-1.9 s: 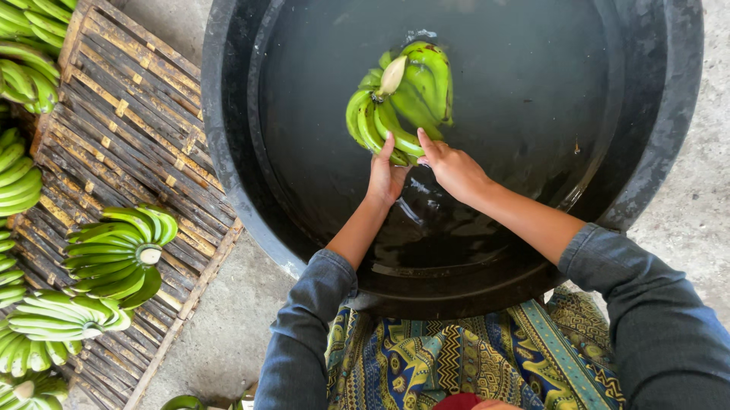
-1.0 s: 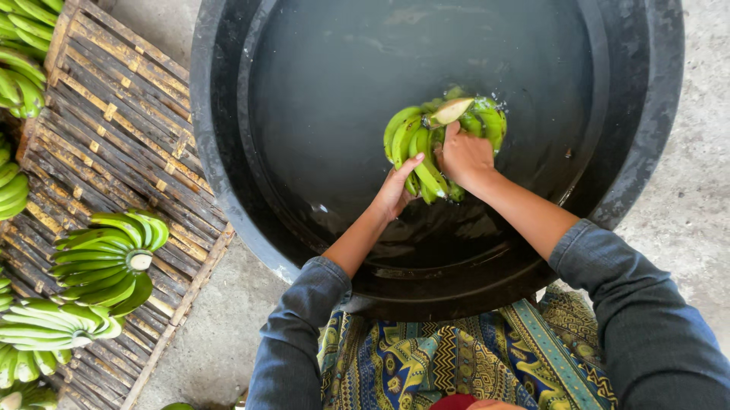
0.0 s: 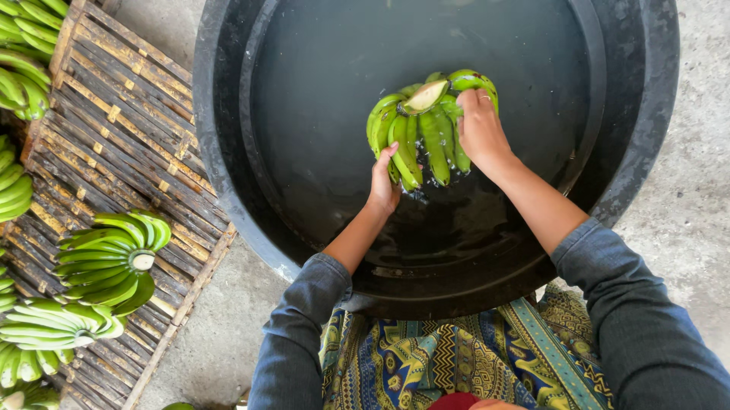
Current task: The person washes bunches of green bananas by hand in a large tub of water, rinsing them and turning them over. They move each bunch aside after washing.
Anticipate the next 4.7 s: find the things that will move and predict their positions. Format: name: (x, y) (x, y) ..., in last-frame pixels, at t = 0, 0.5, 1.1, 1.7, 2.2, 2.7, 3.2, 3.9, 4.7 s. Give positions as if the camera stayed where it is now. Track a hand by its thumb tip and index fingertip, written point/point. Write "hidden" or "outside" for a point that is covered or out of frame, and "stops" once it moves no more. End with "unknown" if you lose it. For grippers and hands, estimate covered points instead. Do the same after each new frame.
bunch of green bananas: (431, 125) (433, 132) (404, 111) (394, 106) (399, 116) (391, 120) (377, 117) (388, 116) (394, 120)
left hand: (392, 143)/(407, 142) (390, 145)/(410, 148) (346, 134)/(372, 122) (392, 146)/(380, 141) (376, 133)/(382, 146) (404, 153)/(400, 130) (408, 145)/(389, 137) (398, 144)/(399, 132) (356, 135)/(386, 127)
right hand: (463, 124)/(460, 103) (453, 126)/(452, 104) (439, 126)/(450, 111) (433, 122)/(452, 109) (440, 138)/(435, 121) (429, 149)/(428, 120) (403, 177)/(413, 135) (412, 162)/(413, 143) (403, 178)/(409, 145)

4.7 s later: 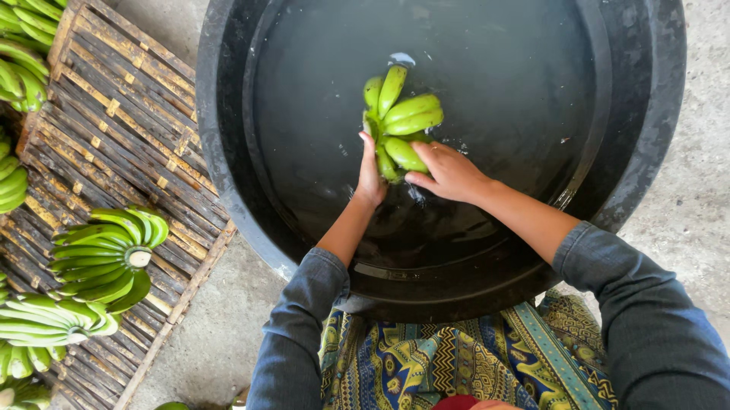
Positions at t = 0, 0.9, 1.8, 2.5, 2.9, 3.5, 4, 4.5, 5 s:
bunch of green bananas: (399, 121) (397, 124) (402, 118) (412, 144) (430, 151) (442, 137) (442, 137) (446, 131) (439, 131)
left hand: (361, 135)/(391, 128) (376, 128)/(385, 131) (389, 138)/(391, 124) (376, 133)/(401, 135) (394, 134)/(390, 125) (401, 147)/(398, 131) (397, 150)/(404, 139) (407, 164)/(405, 143) (399, 149)/(387, 134)
right hand: (407, 179)/(414, 147) (421, 174)/(419, 153) (416, 172)/(413, 140) (423, 156)/(419, 114) (420, 161)/(415, 124) (437, 139)/(440, 103) (437, 138)/(440, 103) (424, 156)/(420, 124) (436, 140)/(440, 107)

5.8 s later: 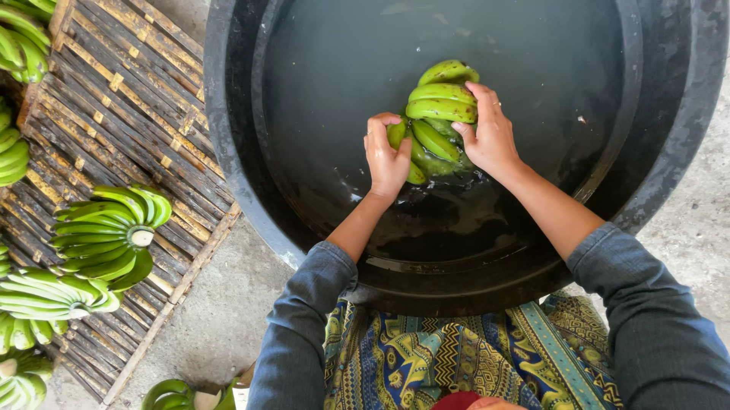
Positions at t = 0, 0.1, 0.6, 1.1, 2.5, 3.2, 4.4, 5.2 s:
bunch of green bananas: (438, 121) (438, 118) (439, 109) (447, 141) (449, 119) (451, 119) stops
left hand: (405, 140)/(396, 121) (404, 139)/(396, 121) (400, 137)/(393, 122) (412, 151)/(401, 136) (407, 140)/(407, 121) (407, 146)/(411, 132) (417, 143)/(405, 124) (416, 142)/(405, 122)
right hand: (457, 124)/(470, 84) (455, 126)/(472, 86) (438, 145)/(452, 108) (454, 139)/(466, 107) (462, 127)/(473, 93) (450, 142)/(466, 108) (474, 139)/(494, 103) (468, 135)/(487, 99)

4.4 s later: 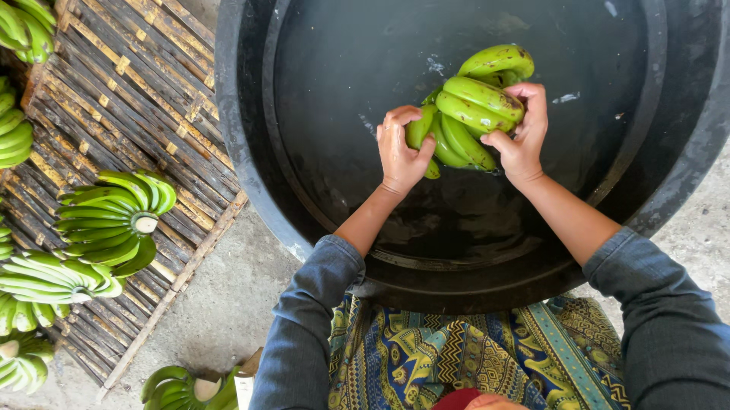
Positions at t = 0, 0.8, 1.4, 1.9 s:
bunch of green bananas: (470, 112) (469, 115) (454, 118) (456, 114)
left hand: (428, 136)/(417, 116) (428, 135)/(417, 114) (415, 141)/(401, 106) (421, 127)/(403, 98)
right hand: (488, 134)/(510, 96) (482, 129)/(502, 92) (475, 120)/(467, 116) (435, 166)/(435, 128)

